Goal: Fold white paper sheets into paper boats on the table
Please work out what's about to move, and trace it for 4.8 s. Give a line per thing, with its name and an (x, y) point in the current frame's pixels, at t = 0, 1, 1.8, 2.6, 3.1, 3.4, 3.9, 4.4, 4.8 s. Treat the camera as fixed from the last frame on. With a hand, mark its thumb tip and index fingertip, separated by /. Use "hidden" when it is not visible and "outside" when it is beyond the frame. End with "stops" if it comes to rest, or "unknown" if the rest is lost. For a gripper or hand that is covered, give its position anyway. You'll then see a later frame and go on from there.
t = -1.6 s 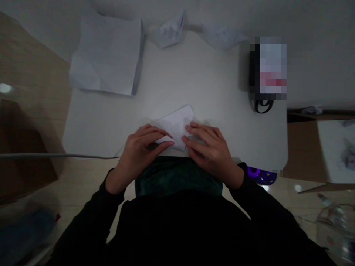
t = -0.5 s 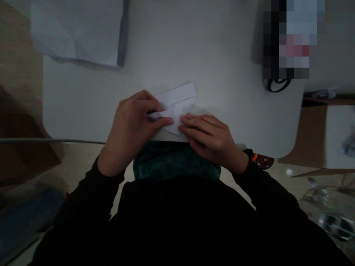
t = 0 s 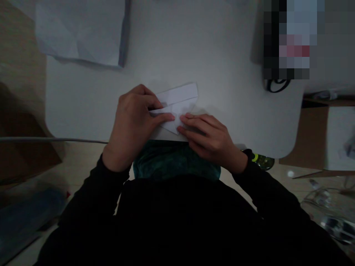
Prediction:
left hand: (173, 113)/(165, 112) (172, 112)/(163, 109) (172, 110)/(162, 109) (171, 106)/(162, 106) (165, 145)/(172, 138) (167, 143)/(169, 130) (145, 127)/(147, 107) (163, 137)/(169, 129) (150, 118)/(159, 100)
right hand: (190, 138)/(175, 131) (188, 138)/(171, 128) (185, 137)/(170, 129) (179, 131)/(167, 127) (179, 124)/(168, 127) (181, 123)/(168, 127) (186, 125)/(168, 128) (183, 125)/(166, 127) (175, 128)/(163, 126)

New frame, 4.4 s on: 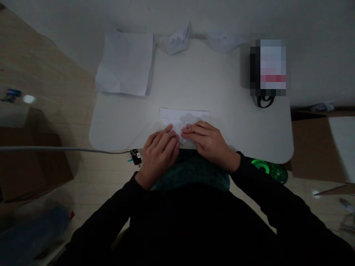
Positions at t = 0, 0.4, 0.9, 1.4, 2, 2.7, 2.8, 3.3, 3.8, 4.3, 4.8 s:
partly folded white paper: (184, 123) (183, 123) (183, 129) (183, 122) (183, 120) (180, 115) (180, 115) (180, 114) (180, 113) (179, 118) (176, 115)
left hand: (176, 145)/(181, 139) (167, 130)/(174, 116) (193, 142)/(185, 117) (186, 141)/(183, 117) (179, 132)/(184, 121) (179, 120)/(175, 123) (179, 120)/(175, 122) (177, 120)/(173, 126) (178, 118)/(171, 110) (169, 122)/(170, 119) (173, 134)/(182, 121)
right hand: (193, 135)/(179, 137) (186, 137)/(176, 136) (202, 124)/(183, 119) (194, 127)/(187, 117) (193, 125)/(188, 122) (182, 120)/(185, 119) (182, 120)/(185, 118) (183, 120)/(189, 115) (178, 117)/(186, 109) (187, 111)/(194, 101) (188, 118)/(181, 123)

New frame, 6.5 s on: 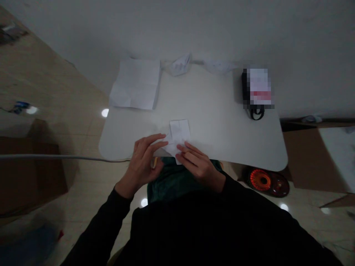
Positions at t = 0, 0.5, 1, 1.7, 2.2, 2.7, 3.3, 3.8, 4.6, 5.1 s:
partly folded white paper: (178, 140) (193, 134) (194, 130) (190, 147) (191, 141) (191, 141) (193, 141) (192, 141) (192, 144) (188, 142)
left hand: (161, 156)/(168, 144) (182, 139)/(180, 121) (187, 141)/(193, 134) (177, 161)/(185, 153) (183, 148)/(181, 144) (189, 146)/(183, 140) (192, 147)/(188, 137) (191, 147)/(189, 138) (189, 145)/(189, 137) (171, 147)/(174, 143)
right hand: (182, 161)/(175, 158) (209, 137)/(213, 136) (200, 134)/(198, 131) (202, 159)/(199, 150) (198, 146)/(199, 148) (195, 145)/(203, 148) (196, 142)/(206, 138) (194, 155)/(194, 146) (197, 152)/(194, 147) (198, 152)/(196, 147)

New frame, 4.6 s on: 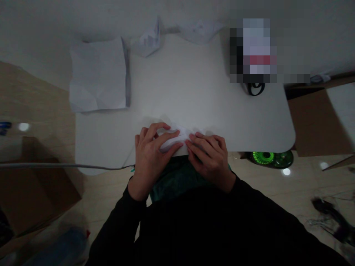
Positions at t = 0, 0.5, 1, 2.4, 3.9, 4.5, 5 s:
partly folded white paper: (183, 140) (177, 140) (183, 146) (179, 77) (177, 86) (175, 88) (174, 88)
left hand: (179, 143)/(178, 133) (159, 148)/(161, 143) (177, 159)/(178, 138) (166, 43)/(182, 62) (185, 76)/(182, 73) (186, 79)/(183, 77) (185, 80)/(182, 80)
right hand: (190, 150)/(185, 144) (190, 149)/(186, 144) (204, 159)/(193, 154) (191, 61)/(198, 51) (186, 65)/(191, 75) (186, 79)/(187, 81) (181, 88)/(186, 83)

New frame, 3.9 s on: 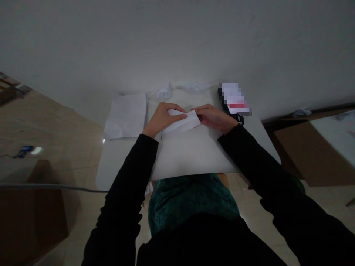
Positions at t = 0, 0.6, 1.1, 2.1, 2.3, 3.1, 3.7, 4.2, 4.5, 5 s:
partly folded white paper: (182, 122) (181, 123) (180, 123) (182, 117) (184, 101) (183, 98) (186, 97) (182, 95) (178, 92) (183, 91)
left hand: (188, 116)/(186, 114) (188, 118)/(186, 116) (188, 118)/(186, 118) (188, 114)/(185, 110) (175, 101)/(167, 92) (168, 99)/(169, 95) (174, 100)/(173, 97) (171, 100)/(166, 98) (166, 97)/(159, 99) (173, 97)/(161, 95)
right hand: (188, 110)/(192, 116) (189, 118)/(189, 119) (185, 124)/(189, 120) (185, 113)/(187, 115) (195, 104)/(195, 103) (193, 104)/(194, 103) (198, 99)/(202, 97) (194, 102)/(195, 99) (197, 100)/(196, 101) (198, 94)/(203, 92)

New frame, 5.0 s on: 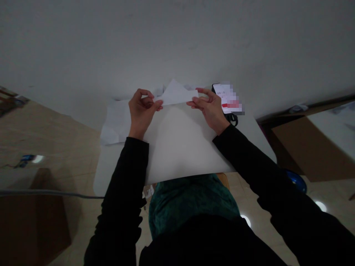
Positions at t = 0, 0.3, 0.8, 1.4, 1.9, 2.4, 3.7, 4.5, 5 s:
partly folded white paper: (175, 94) (178, 98) (170, 106) (170, 101) (169, 102) (168, 101) (166, 99) (175, 101) (180, 120)
left hand: (166, 101)/(155, 99) (169, 103)/(165, 102) (159, 90)/(167, 98) (180, 105)/(178, 101) (183, 109)/(179, 101) (180, 108)/(175, 100) (183, 107)/(178, 104) (159, 96)/(154, 80) (171, 122)/(169, 117)
right hand: (190, 96)/(196, 94) (187, 102)/(191, 104) (180, 113)/(178, 114) (180, 112)/(178, 112) (183, 108)/(184, 111) (179, 116)/(180, 106) (179, 112)/(183, 106) (187, 104)/(186, 107) (191, 116)/(189, 116)

